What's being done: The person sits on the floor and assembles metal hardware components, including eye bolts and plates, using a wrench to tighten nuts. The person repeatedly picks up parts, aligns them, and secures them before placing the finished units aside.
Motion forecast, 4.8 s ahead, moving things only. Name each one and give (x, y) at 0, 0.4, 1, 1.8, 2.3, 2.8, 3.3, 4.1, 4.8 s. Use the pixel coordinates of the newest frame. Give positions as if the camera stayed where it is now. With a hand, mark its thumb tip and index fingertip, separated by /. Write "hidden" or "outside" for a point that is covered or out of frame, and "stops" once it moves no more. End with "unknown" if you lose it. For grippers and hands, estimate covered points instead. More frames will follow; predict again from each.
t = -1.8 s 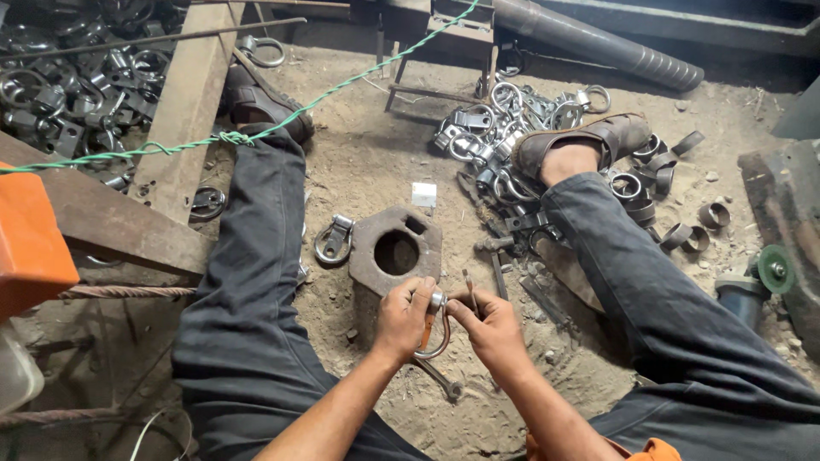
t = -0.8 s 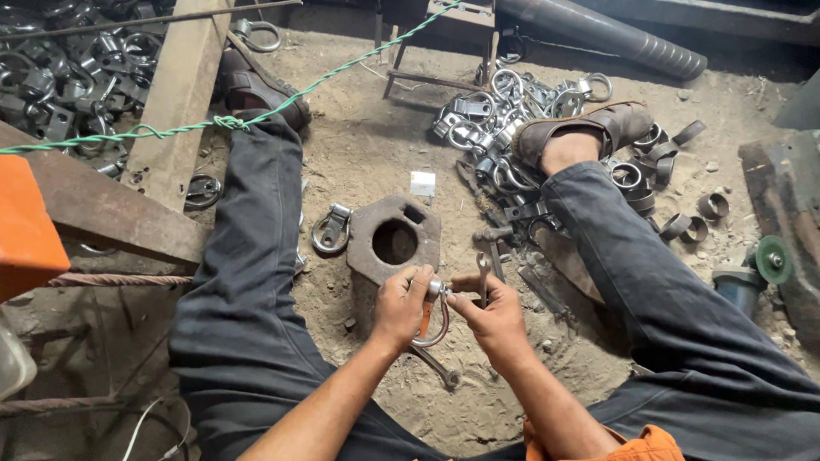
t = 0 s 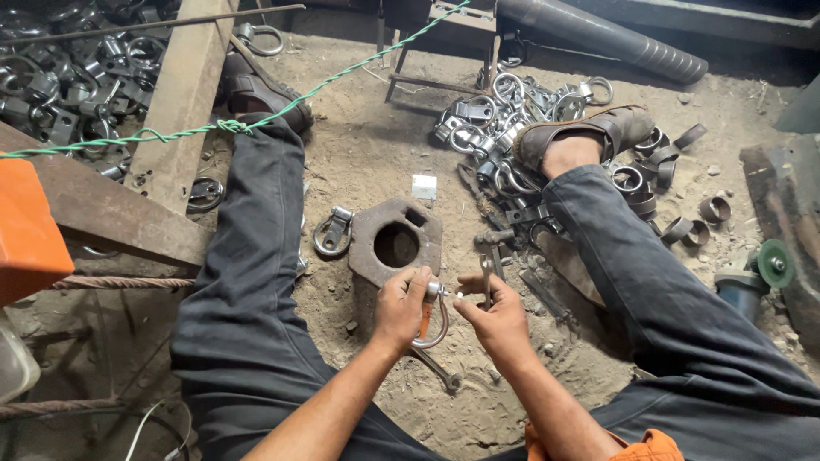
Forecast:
steel ring shackle with plate: (432, 315) (432, 309) (441, 310) (422, 310) (420, 311) (420, 313) (447, 316) (464, 317) (494, 292)
small open-ended wrench: (487, 283) (473, 291) (460, 293) (551, 326) (469, 311) (518, 319) (477, 298) (482, 283) (515, 283)
short steel bolt: (441, 291) (435, 278) (438, 276) (435, 281) (435, 284) (432, 285) (442, 286) (458, 288) (451, 327)
left hand: (426, 269)/(433, 285) (418, 264)/(432, 277) (428, 274)/(440, 274) (419, 269)/(442, 276) (419, 269)/(441, 280) (422, 276)/(441, 284) (438, 280)/(455, 272) (446, 289)/(448, 290) (446, 301)/(435, 307)
right hand: (455, 302)/(459, 283) (445, 305)/(447, 289) (453, 302)/(454, 281) (506, 314)/(496, 310) (480, 323)/(474, 318) (498, 326)/(503, 310) (450, 322)/(458, 305) (465, 307)/(459, 298) (487, 283)/(486, 279)

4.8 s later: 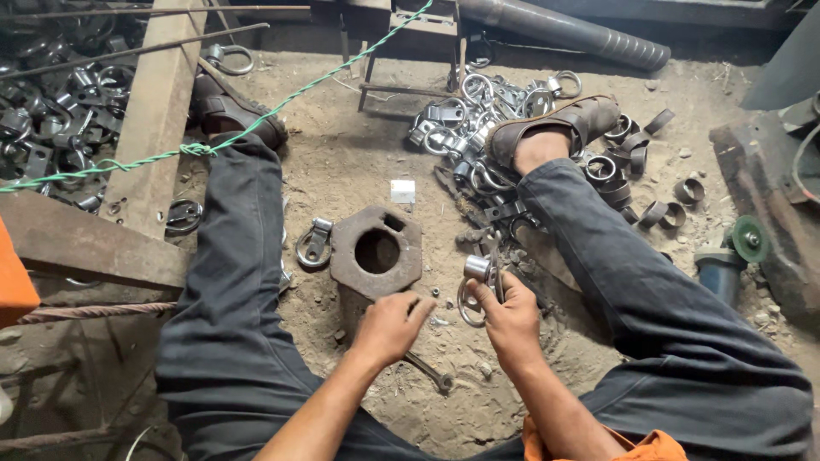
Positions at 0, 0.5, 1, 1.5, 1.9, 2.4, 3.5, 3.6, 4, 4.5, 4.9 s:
steel ring shackle with plate: (478, 289) (455, 306) (454, 306) (448, 306) (446, 308) (444, 308) (416, 287) (409, 288) (395, 285) stops
small open-ended wrench: (497, 279) (482, 278) (479, 276) (471, 281) (469, 280) (467, 281) (470, 278) (468, 283) (487, 277) (478, 277) hidden
small rusty hammer: (479, 241) (479, 241) (479, 241) (479, 241) (479, 241) (479, 241) (479, 241) (479, 241) (479, 241) (447, 274) (208, 377)
left hand: (431, 303)/(423, 309) (440, 309)/(443, 302) (443, 309)/(445, 304) (441, 309)/(445, 297) (440, 306)/(447, 292) (439, 306)/(446, 296) (417, 297)/(414, 288) (408, 296)/(406, 294) (398, 300)/(386, 292) stops
right hand: (470, 281)/(469, 277) (465, 290)/(456, 284) (464, 291)/(454, 283) (450, 308)/(448, 284) (447, 310)/(445, 284) (446, 311)/(445, 286) (459, 300)/(456, 292) (459, 299)/(458, 297) (476, 289)/(493, 281) (484, 285)/(496, 279) (473, 278)/(468, 281)

